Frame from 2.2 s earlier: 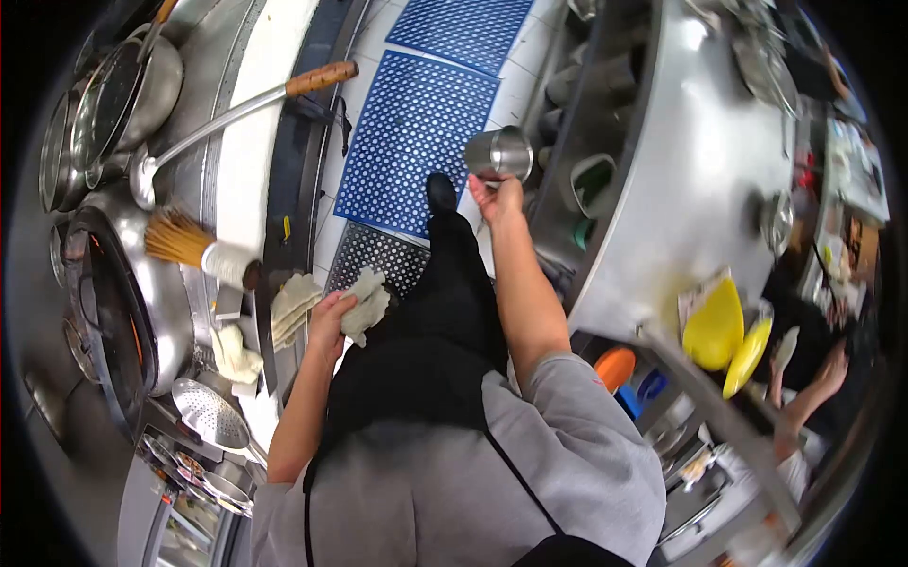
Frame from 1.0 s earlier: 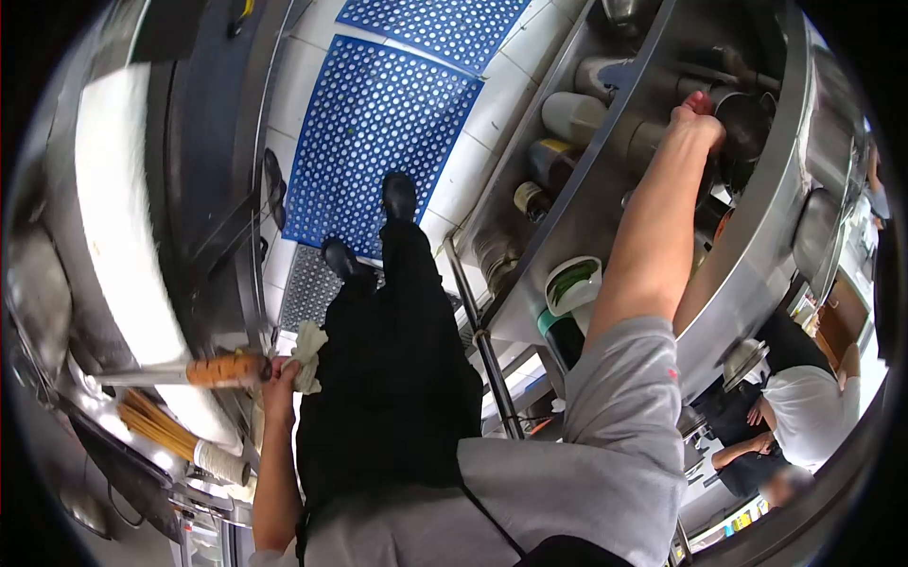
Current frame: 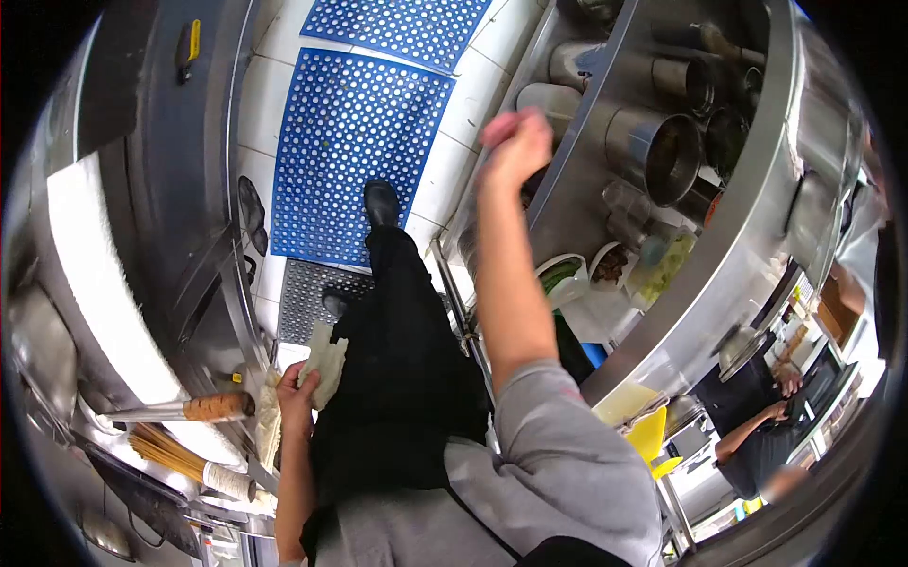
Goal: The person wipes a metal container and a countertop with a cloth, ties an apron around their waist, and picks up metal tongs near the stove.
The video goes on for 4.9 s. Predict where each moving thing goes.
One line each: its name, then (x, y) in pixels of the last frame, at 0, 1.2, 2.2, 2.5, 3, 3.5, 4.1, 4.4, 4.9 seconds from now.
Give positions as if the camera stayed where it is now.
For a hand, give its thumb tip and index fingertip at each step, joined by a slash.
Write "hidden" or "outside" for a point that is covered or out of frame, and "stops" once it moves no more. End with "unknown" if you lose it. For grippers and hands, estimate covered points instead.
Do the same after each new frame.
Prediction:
pale wiping cloth: (325, 364) (356, 530) outside outside outside outside (585, 550) (637, 528) (699, 445)
left hand: (316, 373)/(313, 362) (360, 498)/(351, 470) (351, 454)/(343, 436) (485, 538)/(490, 524) (516, 558)/(529, 556) (516, 559)/(526, 559) (529, 491)/(561, 492) (468, 471)/(490, 464) (396, 452)/(400, 439)
right hand: (537, 116)/(523, 114) (330, 443)/(328, 428) (551, 552)/(557, 551) (506, 560)/(518, 557) (517, 550)/(538, 545) (550, 542)/(563, 537) (551, 450)/(598, 450) (602, 419)/(666, 403) (679, 291)/(727, 266)

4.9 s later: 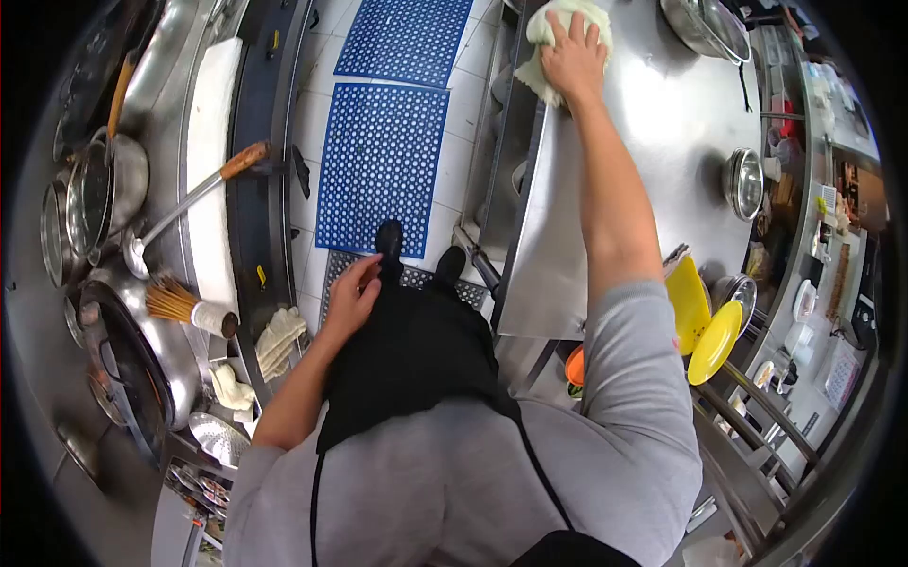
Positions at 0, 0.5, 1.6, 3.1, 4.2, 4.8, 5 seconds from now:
pale wiping cloth: (563, 43) (397, 295) (489, 223) (461, 303) hidden hidden hidden
left hand: (376, 281)/(379, 258) (433, 260)/(452, 257) (480, 233)/(483, 218) (325, 384)/(328, 382) (452, 500)/(457, 492) (449, 481)/(454, 475) (448, 477)/(455, 472)
right hand: (545, 49)/(554, 16) (410, 301)/(418, 265) (536, 224)/(566, 201) (469, 244)/(461, 229) (381, 381)/(377, 371) (371, 393)/(370, 384) (368, 391)/(368, 383)

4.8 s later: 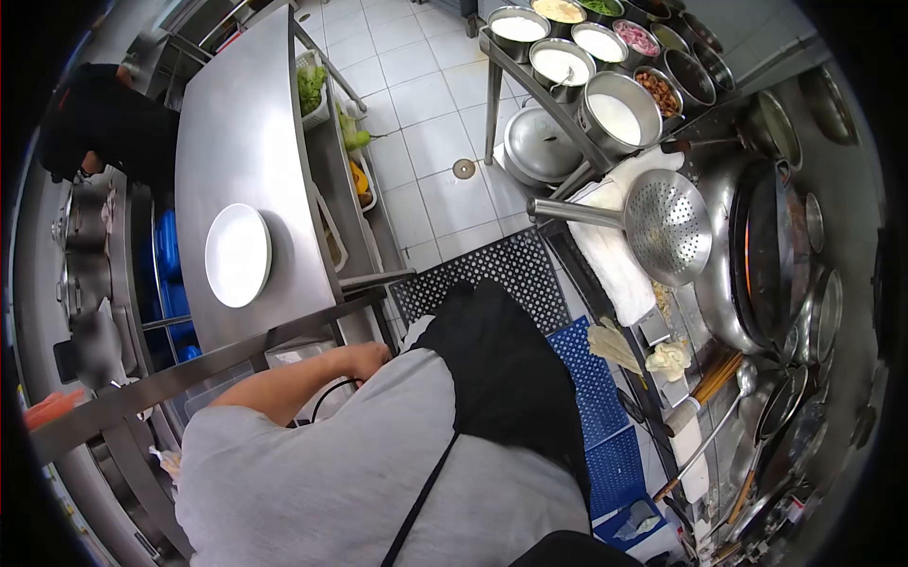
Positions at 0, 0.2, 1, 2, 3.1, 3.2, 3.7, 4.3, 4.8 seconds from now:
left hand: (387, 382)/(383, 378) (395, 389)/(387, 385) (400, 396)/(399, 387) (385, 392)/(394, 386) (439, 360)/(446, 359) (442, 348)/(449, 347) (391, 347)/(390, 339) (348, 398)/(351, 402) (355, 415)/(366, 406)
right hand: (538, 427)/(540, 424) (543, 432)/(544, 428) (556, 446)/(554, 443) (565, 476)/(560, 472) (559, 458)/(555, 452) (568, 446)/(564, 437) (553, 479)/(552, 477) (534, 507)/(530, 486) (519, 517)/(513, 498)

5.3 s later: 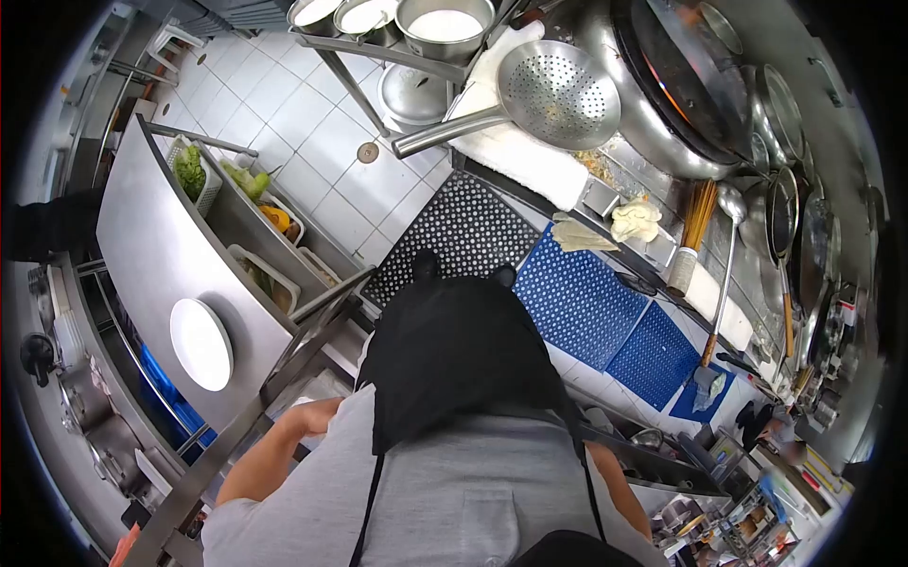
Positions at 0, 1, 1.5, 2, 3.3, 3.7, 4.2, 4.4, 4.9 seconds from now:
left hand: (357, 432)/(369, 420) (348, 401)/(340, 404) (362, 374)/(356, 377) (324, 392)/(345, 388) (455, 301)/(464, 301) (407, 280)/(406, 279) (398, 272)/(398, 268) (412, 280)/(414, 278) (460, 337)/(454, 330)
right hand: (568, 468)/(557, 454) (559, 405)/(557, 406) (575, 424)/(565, 418) (577, 373)/(562, 363) (523, 330)/(525, 332) (500, 345)/(504, 347) (579, 381)/(585, 381) (619, 434)/(620, 440) (610, 449)/(608, 454)

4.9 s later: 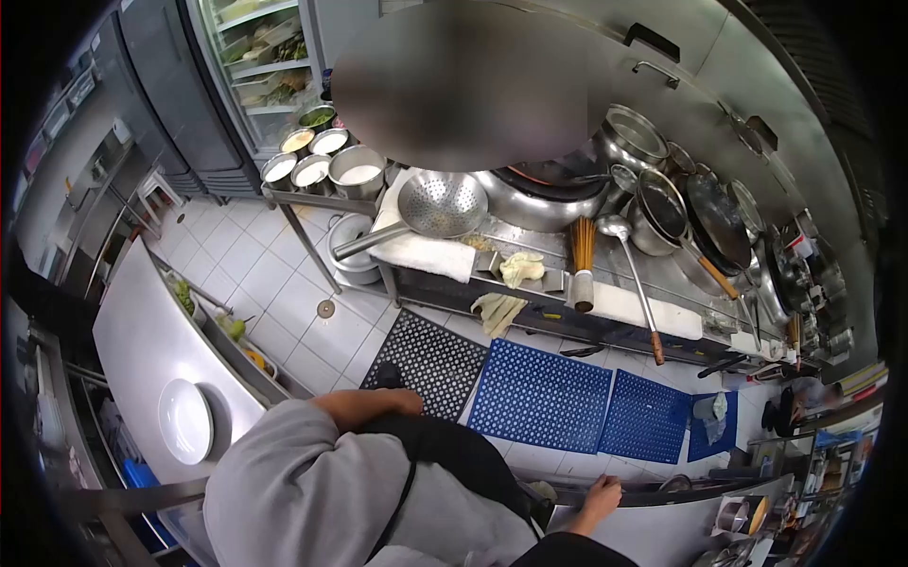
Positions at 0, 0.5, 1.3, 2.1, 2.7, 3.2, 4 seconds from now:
left hand: (416, 418)/(411, 415) (374, 239)/(373, 225) (371, 248)/(361, 239) (403, 262)/(413, 236) (436, 357)/(442, 353) (463, 348)/(469, 343) (531, 360)/(531, 356)
right hand: (605, 477)/(606, 483) (608, 475)/(608, 481) (602, 474)/(605, 481) (602, 474)/(603, 482) (602, 478)/(602, 486) (646, 483)/(642, 487) (731, 554)/(729, 562)

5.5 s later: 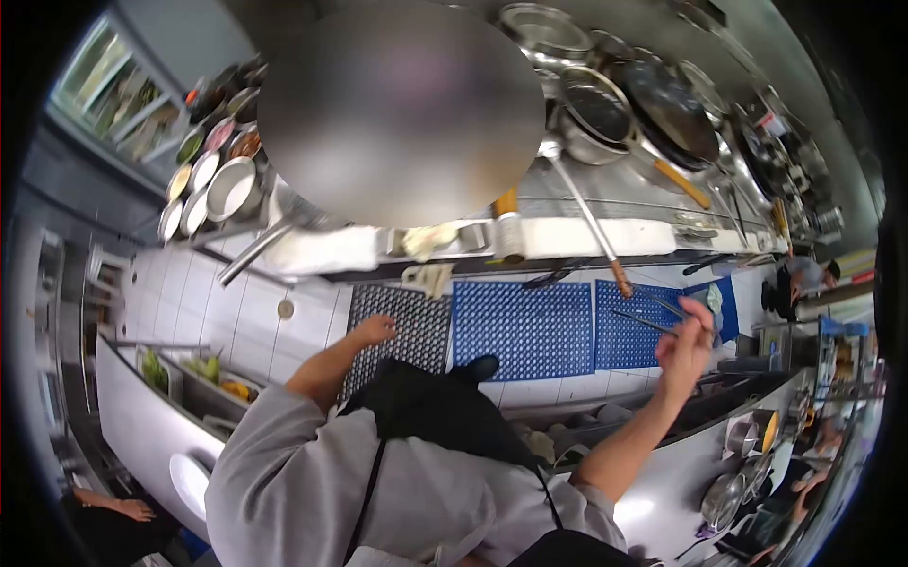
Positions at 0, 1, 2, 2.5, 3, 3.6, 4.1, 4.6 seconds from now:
metal tongs: (657, 315) (242, 140) (431, 184) (337, 111) (270, 67) (323, 100) (343, 100) (317, 111)
beige work glove: (428, 279) (402, 300) (387, 293) (391, 280) stops
left hand: (395, 335)/(392, 327) (391, 304)/(394, 291) (374, 318)/(369, 321) (316, 351)/(314, 353) (262, 325)/(267, 323) (297, 377)/(298, 376) (297, 354)/(300, 352) (300, 356)/(302, 357)
right hand: (695, 316)/(688, 302) (351, 116)/(344, 128) (490, 199)/(514, 209) (320, 89)/(354, 78) (308, 84)/(318, 79) (401, 99)/(426, 89) (416, 99)/(441, 85) (387, 102)/(406, 93)

